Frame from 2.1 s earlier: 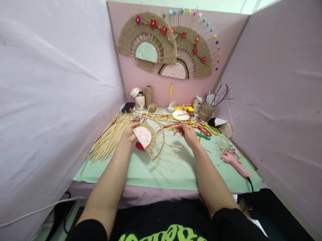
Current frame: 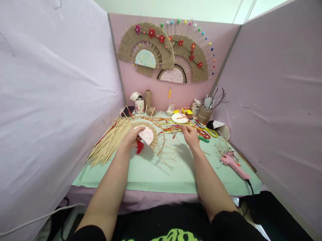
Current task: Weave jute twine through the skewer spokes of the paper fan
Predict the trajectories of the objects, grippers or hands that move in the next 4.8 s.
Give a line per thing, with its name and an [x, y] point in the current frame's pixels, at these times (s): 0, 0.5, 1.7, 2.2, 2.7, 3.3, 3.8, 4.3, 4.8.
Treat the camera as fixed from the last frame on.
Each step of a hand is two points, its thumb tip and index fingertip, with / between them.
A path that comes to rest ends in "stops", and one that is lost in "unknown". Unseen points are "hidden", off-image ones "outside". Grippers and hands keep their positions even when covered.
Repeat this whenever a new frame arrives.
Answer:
pink paper fan with skewer spokes: [150, 133] [148, 129] [143, 124] [139, 122] [144, 121] [136, 117] [129, 117] stops
strand of jute twine: [176, 129] [174, 131] [173, 131] [172, 130] [168, 133] [165, 122] [161, 109] [155, 108] [170, 82]
left hand: [145, 128]/[144, 129] [143, 124]/[142, 126] [137, 122]/[136, 124] [135, 121]/[133, 122] [137, 121]/[138, 120] [129, 119]/[130, 117] [124, 120]/[126, 117] [121, 120]/[123, 115] [119, 120]/[123, 116]
right hand: [182, 124]/[180, 130] [184, 123]/[176, 129] [179, 126]/[174, 132] [180, 126]/[175, 129] [187, 124]/[168, 134] [169, 119]/[167, 120] [168, 100]/[169, 106] [155, 94]/[153, 105] [177, 22]/[156, 34]

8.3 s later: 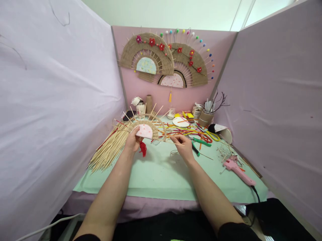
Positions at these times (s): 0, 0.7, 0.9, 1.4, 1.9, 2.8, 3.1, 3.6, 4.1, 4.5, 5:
pink paper fan with skewer spokes: [145, 127] [143, 127] [148, 129] [151, 132] [150, 132] [148, 136] [151, 140] [153, 142] [156, 145] [164, 140] [164, 144]
strand of jute twine: [170, 137] [175, 134] [173, 135] [173, 137] [173, 136] [177, 136] [173, 140] [172, 138] [173, 138] [180, 134] [180, 136]
left hand: [139, 126]/[140, 126] [138, 127]/[138, 126] [143, 128]/[143, 128] [145, 130]/[146, 129] [143, 130]/[144, 129] [143, 132]/[143, 132] [147, 134]/[147, 135] [148, 136]/[150, 136] [152, 138]/[153, 138] [154, 137]/[152, 138] [167, 164]/[165, 156]
right hand: [171, 137]/[172, 140] [179, 133]/[180, 135] [174, 135]/[175, 138] [173, 135]/[174, 138] [176, 134]/[177, 138] [181, 136]/[183, 138] [174, 143]/[174, 143] [173, 139]/[174, 139] [176, 135]/[174, 138] [182, 130]/[180, 136] [181, 131]/[180, 137]

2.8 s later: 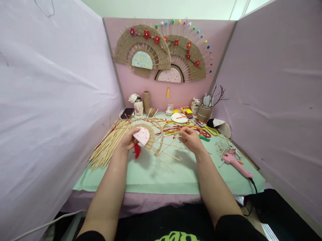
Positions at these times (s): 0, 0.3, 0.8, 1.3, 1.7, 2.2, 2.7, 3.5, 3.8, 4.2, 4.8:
pink paper fan with skewer spokes: [146, 133] [149, 137] [151, 139] [154, 142] [162, 137] [162, 141] [162, 141] [161, 134] [154, 131] [156, 133] [152, 132]
left hand: [141, 129]/[141, 129] [144, 131]/[145, 132] [146, 133]/[148, 133] [150, 135]/[151, 135] [152, 133]/[150, 135] [165, 160]/[164, 153] [164, 159]/[164, 156] [161, 135]/[169, 136] [154, 136]/[164, 135] [155, 140]/[166, 140] [152, 138]/[162, 138]
right hand: [179, 132]/[181, 134] [172, 139]/[172, 139] [171, 136]/[172, 135] [174, 131]/[172, 134] [180, 126]/[178, 132] [179, 127]/[178, 133] [178, 127]/[178, 133] [181, 127]/[179, 130] [178, 133]/[178, 130] [177, 132]/[176, 131] [176, 134]/[177, 130]

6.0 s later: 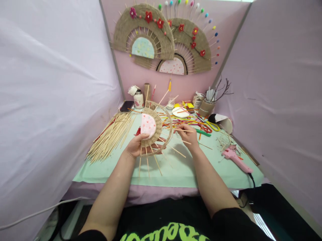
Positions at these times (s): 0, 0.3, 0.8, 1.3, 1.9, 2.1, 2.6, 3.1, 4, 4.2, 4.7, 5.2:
pink paper fan with skewer spokes: [153, 127] [154, 125] [149, 127] [151, 129] [158, 136] [156, 136] [156, 136] [158, 139] [167, 149] [166, 149] [162, 155] [158, 159]
strand of jute twine: [176, 128] [175, 128] [171, 131] [179, 128] [178, 128] [180, 130] [182, 129] [185, 125] [181, 125] [181, 125] [181, 125] [184, 129]
left hand: [150, 135]/[162, 138] [148, 133]/[160, 131] [145, 135]/[152, 135] [145, 136]/[152, 139] [151, 143]/[158, 147] [150, 143]/[156, 146] [150, 142]/[155, 144] [151, 147]/[157, 149] [161, 149]/[159, 150] [163, 133]/[160, 132] [170, 139]/[170, 138] [168, 142]/[168, 142]
right hand: [176, 127]/[177, 130] [176, 127]/[178, 131] [173, 130]/[176, 133] [183, 127]/[182, 128] [178, 128]/[179, 130] [181, 127]/[184, 131] [185, 127]/[189, 130] [191, 124]/[191, 122] [181, 125]/[182, 124] [181, 125]/[182, 124] [181, 125]/[182, 122] [190, 124]/[188, 121]

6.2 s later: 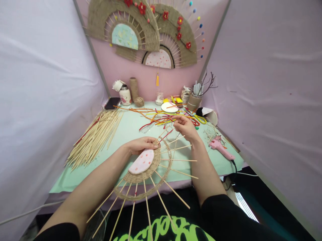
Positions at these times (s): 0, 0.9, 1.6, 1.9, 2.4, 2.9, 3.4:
strand of jute twine: [170, 124] [169, 130] [171, 128] [162, 132] [163, 131] [169, 128] [168, 127]
left hand: [159, 148]/[160, 148] [160, 152]/[160, 153] [160, 140]/[158, 144] [161, 141]/[159, 145] [160, 141]/[164, 137] [161, 144]/[165, 139] [158, 139]/[161, 134]
right hand: [173, 124]/[173, 118] [173, 130]/[171, 124] [175, 126]/[173, 125] [161, 132]/[163, 133] [160, 131]/[163, 132] [171, 122]/[172, 121] [172, 120]/[172, 123]

